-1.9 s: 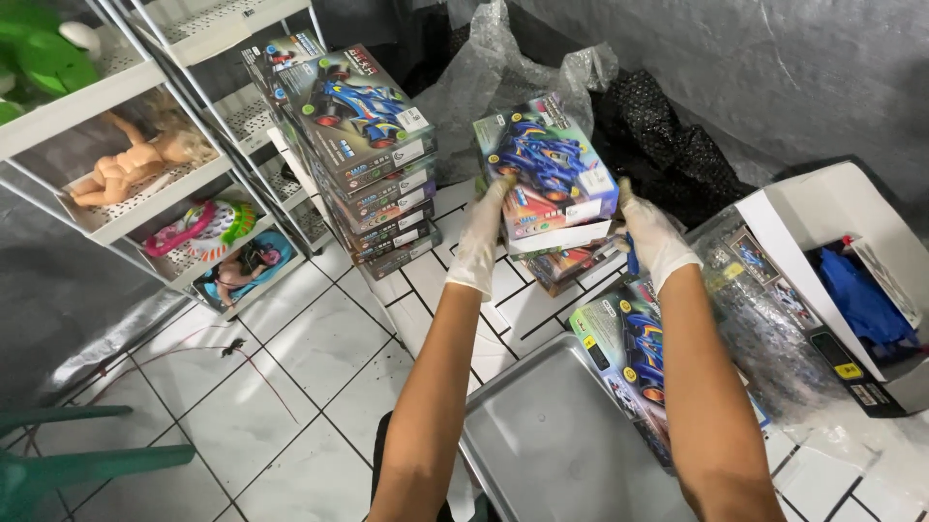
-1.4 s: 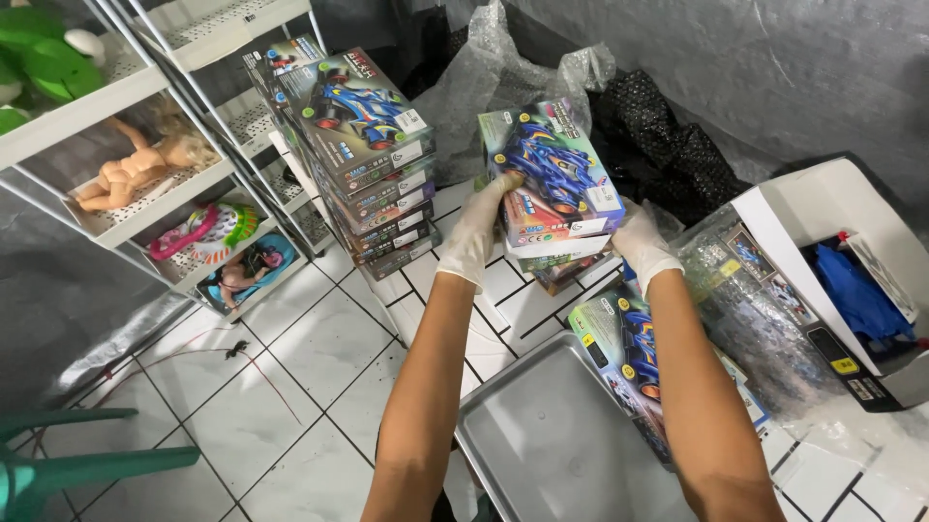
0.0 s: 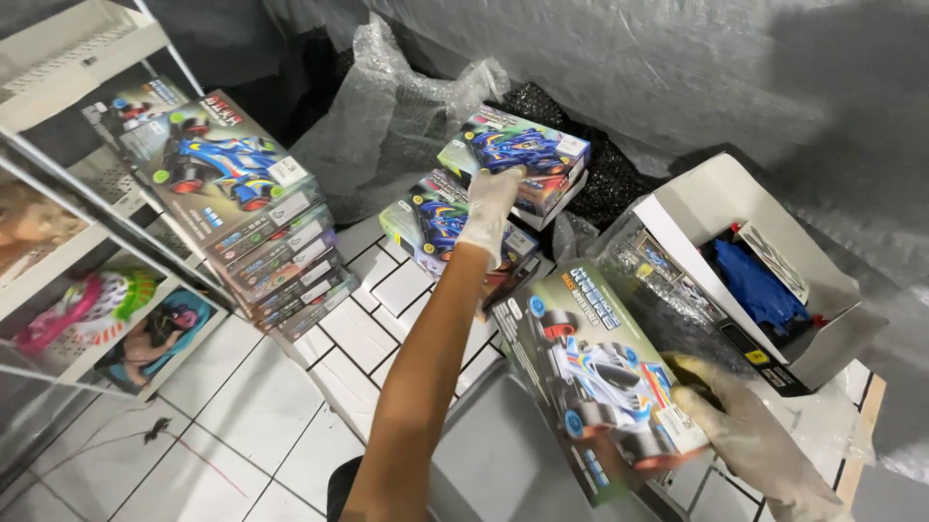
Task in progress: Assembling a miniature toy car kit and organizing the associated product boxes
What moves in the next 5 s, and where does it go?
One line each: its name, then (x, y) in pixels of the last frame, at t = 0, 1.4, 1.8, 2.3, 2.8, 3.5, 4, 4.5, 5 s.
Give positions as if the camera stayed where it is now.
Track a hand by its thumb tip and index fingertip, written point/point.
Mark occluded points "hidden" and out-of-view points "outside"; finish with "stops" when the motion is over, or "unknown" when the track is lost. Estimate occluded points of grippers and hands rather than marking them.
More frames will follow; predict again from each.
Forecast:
blue race car kit box with white base: (518, 157) (539, 216) stops
dark green kit box with white race car: (598, 377) (572, 329) (576, 341) (591, 300) (571, 335) (584, 377) (594, 372) (592, 375) (600, 373)
left hand: (518, 171)/(514, 176) (529, 322)/(511, 325) (518, 306)/(504, 310) (520, 262)/(520, 272) (514, 314)/(498, 314) (573, 460)/(510, 405) (569, 466)/(551, 424) (570, 479)/(557, 441) (539, 448)/(548, 435)
right hand: (675, 394)/(669, 365) (655, 364)/(654, 325) (652, 379)/(651, 339) (695, 331)/(679, 297) (638, 354)/(641, 332) (653, 412)/(659, 377) (664, 413)/(658, 382) (661, 417)/(659, 385) (663, 415)/(664, 389)

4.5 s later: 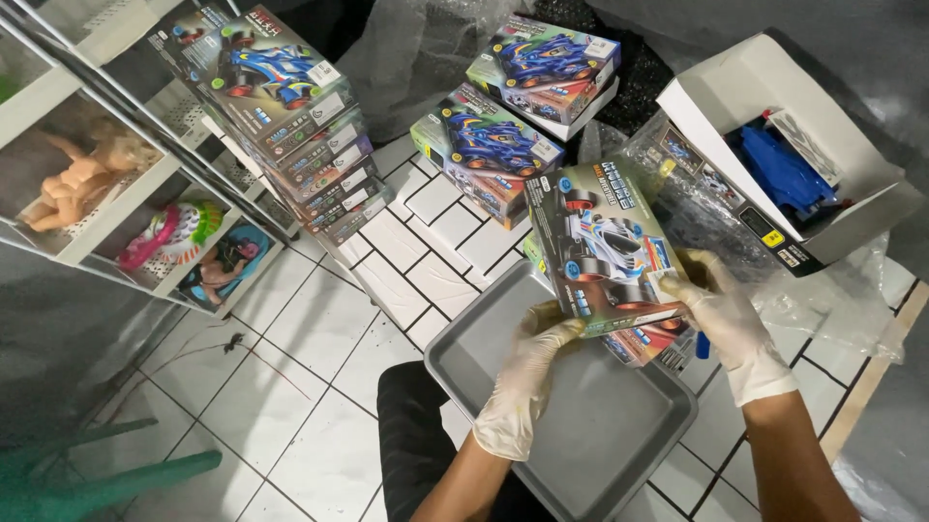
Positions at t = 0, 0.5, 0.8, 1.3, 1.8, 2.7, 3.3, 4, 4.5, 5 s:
dark green kit box with white race car: (604, 246) (611, 244) (614, 243) (613, 237) (616, 238) (611, 241) (613, 244) (607, 242) (581, 190) (548, 33)
left hand: (577, 327)/(569, 306) (551, 305)/(560, 299) (545, 305)/(554, 304) (556, 304)/(566, 302) (561, 312)/(567, 304) (566, 317)/(563, 309) (585, 317)/(569, 291) (596, 305)/(553, 277) (572, 269)/(541, 245) (553, 73)/(536, 99)
right hand: (669, 284)/(671, 260) (671, 282)/(675, 262) (671, 282)/(676, 262) (671, 277)/(679, 255) (673, 284)/(682, 260) (668, 286)/(683, 256) (675, 287)/(692, 269) (662, 289)/(681, 277) (652, 264)/(663, 241) (702, 318)/(689, 295)

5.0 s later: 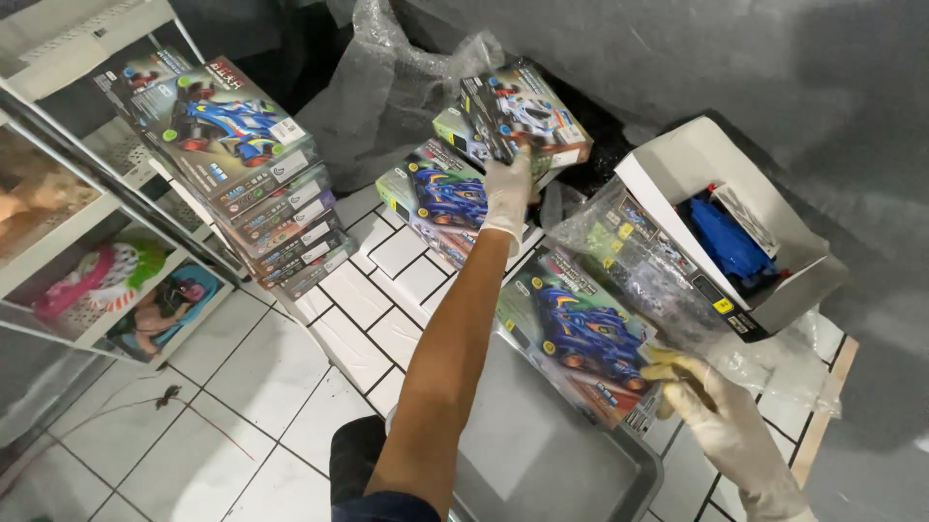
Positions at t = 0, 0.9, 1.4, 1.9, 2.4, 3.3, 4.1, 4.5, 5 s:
blue race car kit box: (438, 197) (437, 207) (430, 208) (463, 203) (448, 191) (525, 282) (548, 309) (552, 303) (563, 312)
left hand: (526, 146)/(509, 167) (438, 229)/(432, 237) (429, 232)/(419, 238) (441, 225)/(432, 233) (427, 207)/(415, 215) (496, 330)/(475, 298) (513, 364)/(499, 338) (519, 359)/(501, 335) (529, 363)/(513, 342)
right hand: (673, 393)/(659, 368) (506, 233)/(525, 232) (485, 216)/(499, 212) (531, 198)/(544, 193) (565, 215)/(573, 216) (625, 332)/(641, 305) (654, 362)/(648, 343) (640, 361)/(637, 345) (656, 341)/(659, 317)

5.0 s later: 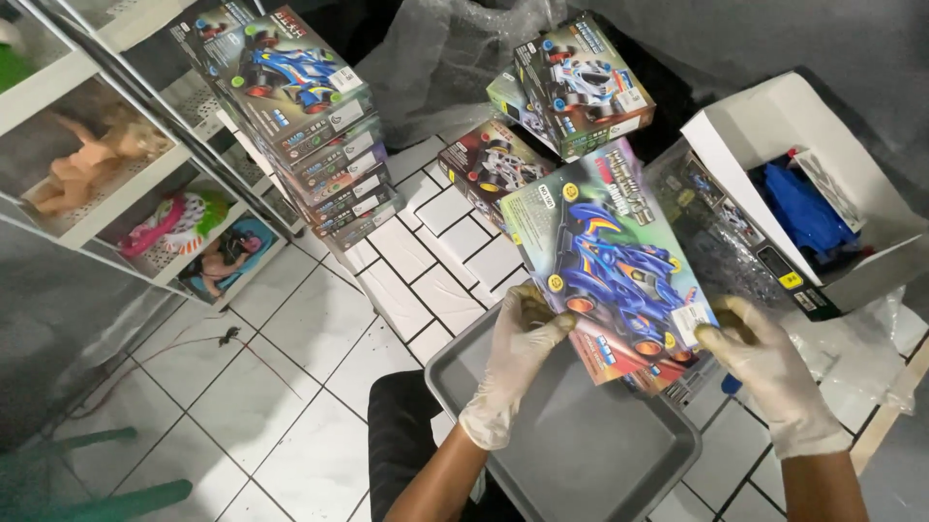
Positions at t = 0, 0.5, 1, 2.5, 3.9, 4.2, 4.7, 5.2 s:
blue race car kit box: (607, 264) (611, 277) (623, 267) (612, 261) (618, 306) stops
left hand: (565, 319)/(549, 299) (574, 325)/(557, 304) (559, 314)/(555, 297) (584, 288)/(540, 258) (559, 246)/(539, 211) (572, 241)/(571, 233) (571, 236)/(572, 228) (577, 231)/(571, 226)
right hand: (700, 306)/(704, 283) (704, 337)/(705, 314) (721, 333)/(715, 316) (705, 311)/(710, 296) (700, 278)/(715, 267) (710, 259)/(711, 247) (711, 265)/(696, 258) (713, 262)/(700, 254)

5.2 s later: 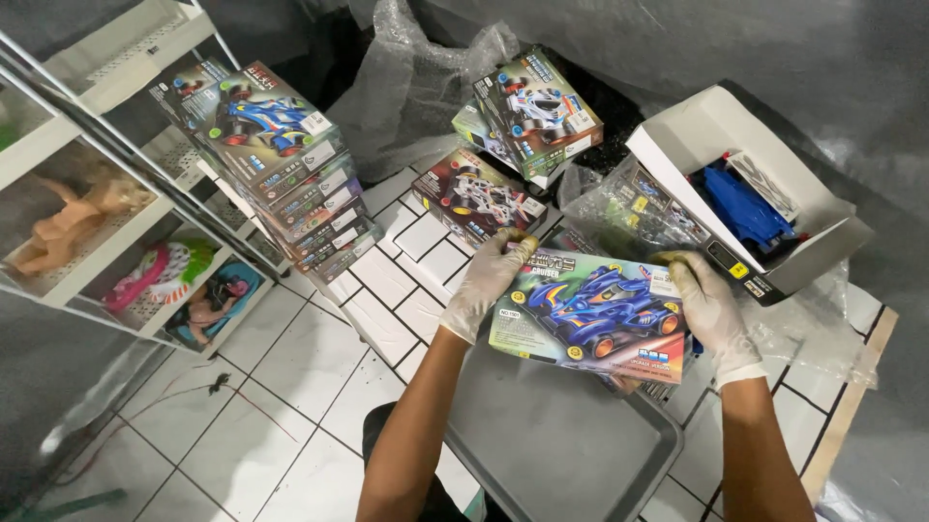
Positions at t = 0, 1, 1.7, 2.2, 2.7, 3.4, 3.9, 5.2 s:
dark green kit box with white race car: (537, 107) (537, 107) (537, 107) (537, 107) (537, 107) (537, 107) (537, 107) (495, 106)
blue race car kit box: (589, 312) (596, 310) (588, 312) (573, 294) (570, 288) (566, 286) (575, 287) (437, 178)
dark red kit box with white race car: (478, 197) (478, 197) (478, 197) (462, 195) (475, 188) (434, 181) (439, 199) (454, 230)
left hand: (541, 246)/(537, 242) (536, 250)/(527, 245) (513, 301)/(504, 284) (449, 226)/(437, 236) (467, 198)/(460, 207) (420, 195)/(403, 198) (431, 224)/(422, 221) (479, 237)/(420, 196)
right hand: (669, 263)/(658, 258) (674, 262)/(672, 255) (664, 269)/(685, 270) (648, 282)/(679, 279) (641, 291)/(673, 281) (640, 293)/(668, 279) (639, 292)/(674, 284) (527, 132)/(550, 140)

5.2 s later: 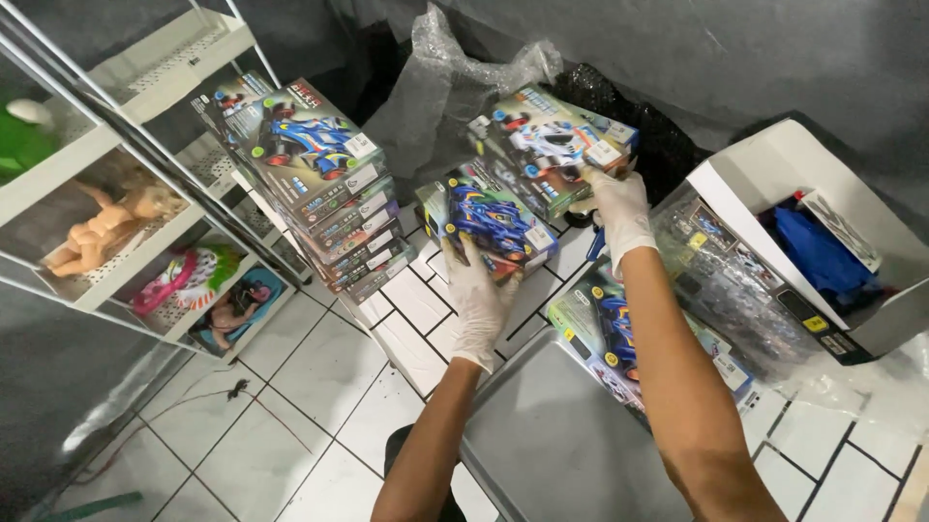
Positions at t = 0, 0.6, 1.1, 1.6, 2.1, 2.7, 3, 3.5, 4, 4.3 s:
blue race car kit box with white base: (602, 133) (560, 143) (548, 133) (578, 111) (558, 153) (568, 161) stops
dark green kit box with white race car: (549, 145) (463, 186) stops
blue race car kit box: (489, 218) (492, 247) stops
blue race car kit box: (610, 334) (610, 334) (610, 334) (610, 334) (610, 334) (654, 388) (685, 403) (703, 387) (703, 401) (708, 409)
left hand: (522, 275)/(464, 231) (525, 285)/(469, 217) (500, 263)/(444, 209) (457, 264)/(442, 235) (512, 320)/(464, 268) (570, 323)/(554, 305) (571, 320)/(554, 298) (593, 302)/(568, 283) (573, 297)/(545, 294) (569, 300)/(541, 293)
right hand: (578, 171)/(600, 179) (576, 170)/(621, 155) (582, 156)/(592, 167) (607, 146)/(609, 163) (592, 165)/(606, 173) (687, 368)/(719, 357) (704, 366)/(728, 353) (712, 345)/(736, 338) (713, 341)/(735, 334) (719, 348)/(739, 333)

